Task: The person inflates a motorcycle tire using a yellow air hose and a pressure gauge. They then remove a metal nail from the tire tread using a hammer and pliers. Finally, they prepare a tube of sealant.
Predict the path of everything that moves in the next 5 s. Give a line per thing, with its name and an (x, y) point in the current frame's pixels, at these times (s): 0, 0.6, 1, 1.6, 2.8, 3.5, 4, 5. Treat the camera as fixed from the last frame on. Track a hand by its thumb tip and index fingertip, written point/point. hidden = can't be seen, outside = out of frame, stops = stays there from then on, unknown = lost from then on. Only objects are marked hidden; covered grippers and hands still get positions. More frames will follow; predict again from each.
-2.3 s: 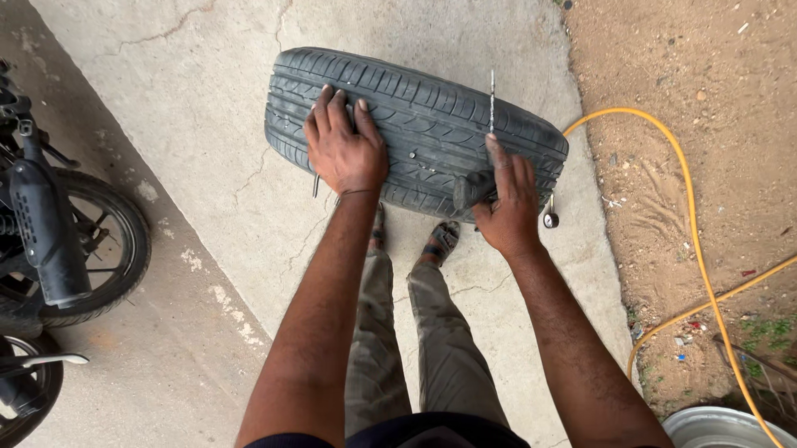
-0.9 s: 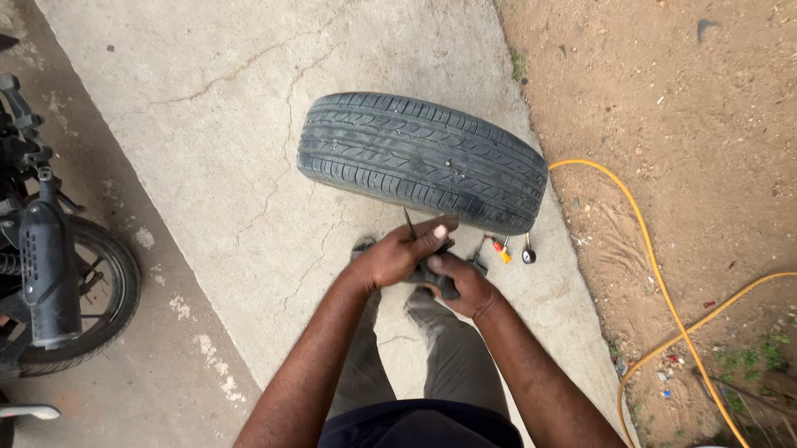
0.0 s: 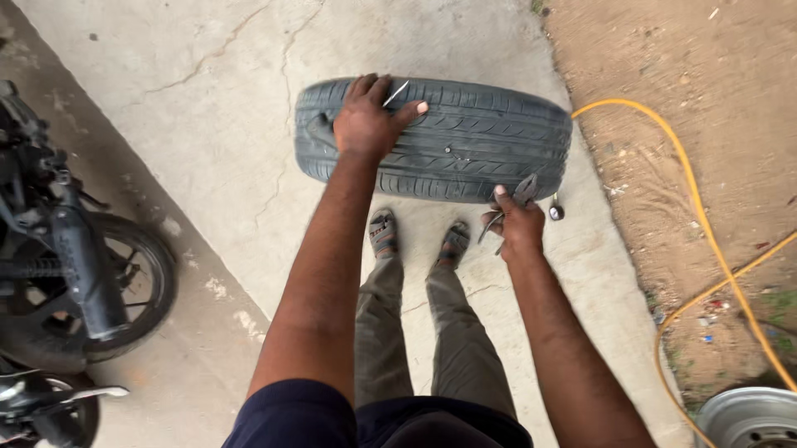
car tire on a steel rim: (433, 139) (440, 150) (425, 135) (414, 133) (400, 148) (404, 157) (394, 155) (400, 151)
metal pliers: (516, 203) (517, 216) (491, 214) (461, 205) (473, 192) (463, 210) stops
tire reamer tool with black grip: (342, 122) (330, 185) (353, 200) (354, 213) (354, 217) (353, 227) stops
left hand: (425, 108)/(385, 79) (405, 160)/(355, 145) (407, 159)/(362, 146) (412, 166)/(361, 155) (414, 170)/(365, 159) (415, 182)/(364, 168) stops
right hand: (492, 190)/(494, 196) (508, 230)/(506, 214) (482, 229)/(496, 224) (469, 209)/(465, 225) (477, 210)/(494, 219) (466, 204)/(471, 222) (469, 201)/(462, 221) (458, 206)/(468, 223)

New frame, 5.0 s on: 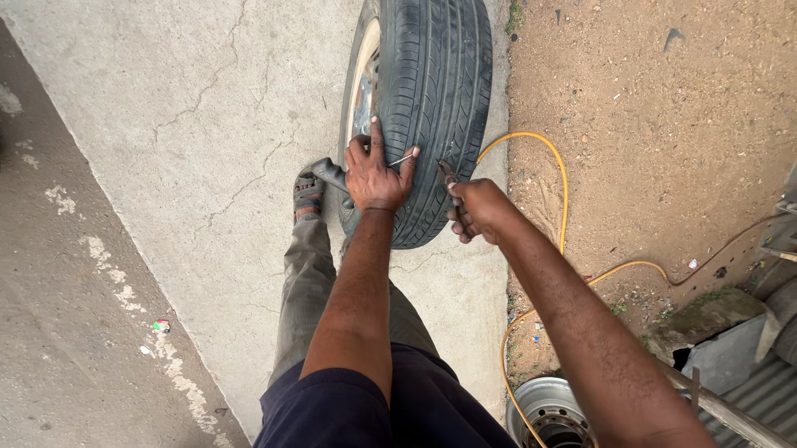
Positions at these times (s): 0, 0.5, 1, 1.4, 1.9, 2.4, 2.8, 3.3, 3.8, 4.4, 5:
car tire on a steel rim: (420, 115) (415, 116) (430, 120) (429, 123) (429, 120) (422, 115) (423, 115) (434, 124) (436, 125) (438, 122) (432, 111)
metal pliers: (452, 187) (462, 219) (454, 186) (451, 186) (453, 184) (449, 185) (446, 187) (440, 175) (446, 167) (456, 177) (467, 157)
tire reamer tool with black grip: (340, 174) (339, 166) (344, 163) (343, 166) (344, 165) (341, 165) (337, 165) (344, 154) (351, 153) (348, 148) (344, 151)
left hand: (418, 151)/(372, 121) (416, 139)/(371, 110) (422, 140)/(376, 109) (418, 142)/(372, 111) (420, 141)/(374, 110) (419, 141)/(372, 111) (415, 143)/(370, 111) (419, 131)/(373, 101) (422, 128)/(378, 98) stops
right hand: (451, 185)/(455, 202) (457, 227)/(464, 235) (465, 189)/(451, 205) (462, 185)/(452, 199) (457, 185)/(454, 204) (457, 188)/(447, 202) (457, 194)/(444, 207) (451, 182)/(430, 190) (451, 176)/(446, 204) (457, 187)/(447, 201) (473, 156)/(471, 171)

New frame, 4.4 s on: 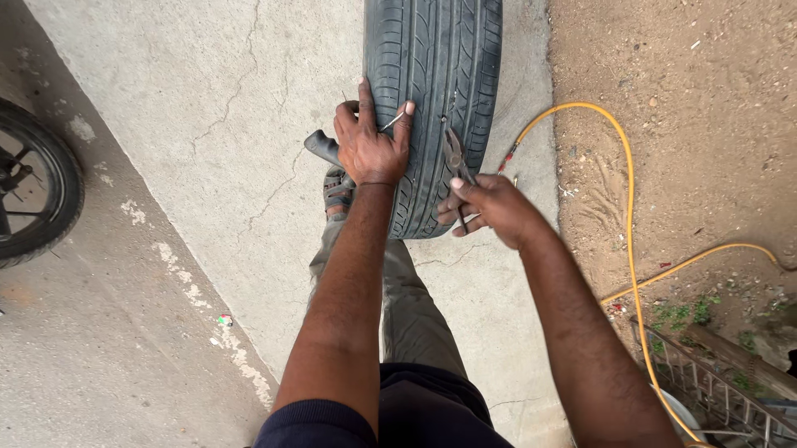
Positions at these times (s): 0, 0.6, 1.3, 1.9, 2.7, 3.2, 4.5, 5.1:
car tire on a steel rim: (432, 106) (422, 93) (405, 89) (397, 93) (406, 102) (412, 95) (425, 111) (432, 114)
metal pliers: (457, 168) (468, 143) (466, 150) (462, 142) (462, 158) (467, 177) (455, 201) (453, 173)
tire reamer tool with black grip: (333, 147) (330, 150) (338, 166) (336, 163) (336, 171) (335, 160) (336, 172) (343, 170)
left hand: (412, 107)/(361, 83) (414, 112)/(358, 85) (421, 128)/(365, 100) (417, 123)/(363, 95) (415, 133)/(363, 104) (415, 119)/(361, 93) (411, 137)/(360, 109) (415, 133)/(366, 105)
right hand: (457, 180)/(449, 197) (474, 141)/(476, 159) (463, 161)/(482, 180) (477, 171)/(493, 150) (469, 191)/(488, 174) (471, 174)/(464, 195) (458, 201)/(447, 219) (464, 177)/(457, 200)

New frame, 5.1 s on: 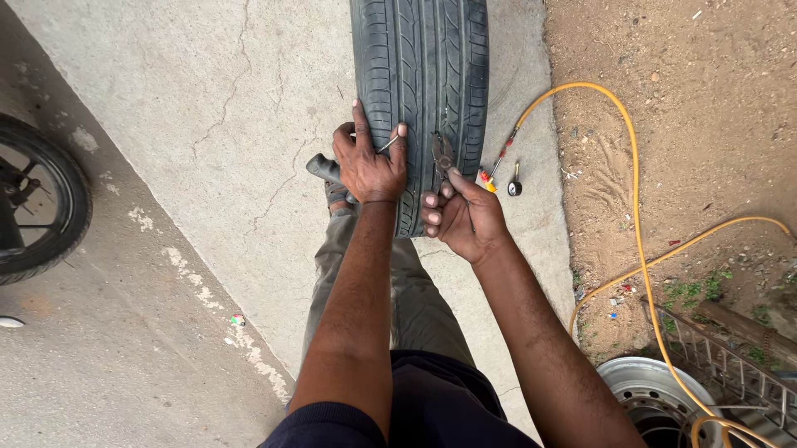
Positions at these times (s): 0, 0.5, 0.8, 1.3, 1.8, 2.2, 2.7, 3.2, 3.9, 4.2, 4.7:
car tire on a steel rim: (421, 106) (420, 107) (418, 112) (420, 109) (417, 99) (416, 96) (423, 88) stops
metal pliers: (445, 164) (449, 187) (439, 180) (444, 170) (449, 175) (445, 157) (470, 121) (456, 94) (439, 76) (446, 78) (449, 79)
tire reamer tool with black grip: (335, 168) (335, 174) (330, 173) (334, 172) (332, 168) (323, 150) (330, 143) (329, 139) stops
left hand: (405, 127)/(354, 102) (406, 137)/(355, 111) (403, 136)/(352, 110) (404, 133)/(354, 106) (405, 131)/(355, 103) (397, 108)/(346, 84) (404, 99)/(352, 75) (405, 92)/(353, 71) stops
right hand: (455, 168)/(450, 192) (450, 195)/(443, 220) (453, 179)/(437, 204) (458, 171)/(452, 196) (455, 176)/(447, 198) (454, 194)/(440, 191) (496, 119)/(493, 146) (505, 73)/(473, 78) (475, 46)/(462, 59) (480, 37)/(472, 54) (488, 36)/(475, 52)

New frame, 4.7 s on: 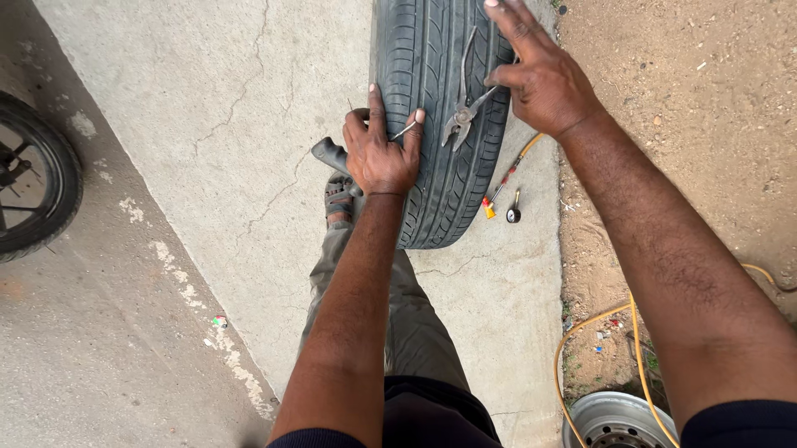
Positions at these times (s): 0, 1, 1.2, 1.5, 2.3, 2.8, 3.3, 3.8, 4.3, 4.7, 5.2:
car tire on a steel rim: (442, 112) (438, 114) (438, 115) (437, 117) (422, 128) (413, 108) (422, 80) (454, 41) (449, 17) (449, 7) (470, 2)
metal pliers: (466, 109) (460, 114) (463, 110) (464, 114) (452, 149) (458, 126) (460, 106) (476, 39) (471, 12) outside outside
tire reamer tool with black grip: (341, 154) (339, 150) (339, 153) (339, 153) (333, 171) (330, 158) (330, 134) (342, 93) (337, 69) (335, 60) (357, 37)
left hand: (423, 116)/(371, 90) (423, 110)/(371, 85) (423, 113)/(370, 87) (424, 112)/(373, 87) (417, 137)/(371, 109) (419, 131)/(371, 95) (420, 100)/(371, 70) (426, 57)/(377, 34) (416, 37)/(369, 18) (427, 38)/(366, 8) (476, 64)/outside
right hand: (509, 72)/(494, 87) (447, 44)/(468, 27) (452, 41)/(478, 20) (462, 46)/(481, 24) (465, 105)/(485, 95) (457, 52)/(486, 44) (467, 27)/outside outside outside outside outside

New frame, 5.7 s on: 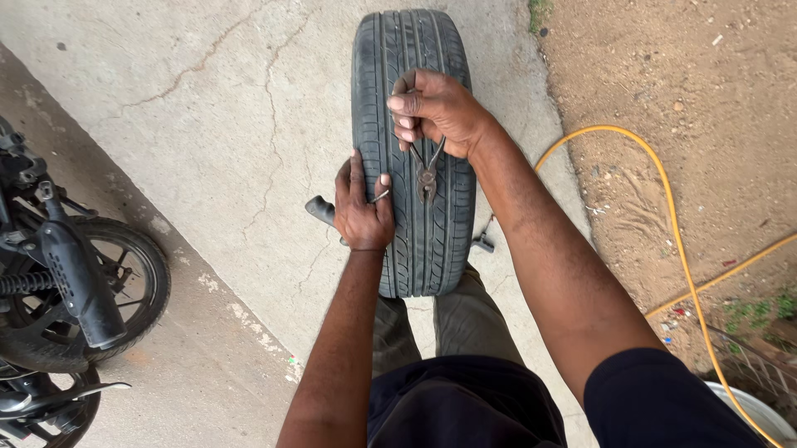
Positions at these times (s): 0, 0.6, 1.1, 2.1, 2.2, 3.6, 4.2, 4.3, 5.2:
metal pliers: (427, 168) (421, 172) (424, 169) (420, 163) (424, 166) (450, 149) (447, 197) (438, 204) (430, 231)
right hand: (392, 102)/(398, 101) (402, 94)/(391, 111) (403, 79)/(403, 106) (402, 70)/(381, 103) (407, 72)/(400, 105) (482, 83)/(474, 81) (478, 207)/(479, 212) (466, 222)/(466, 227) (443, 267)/(432, 269)

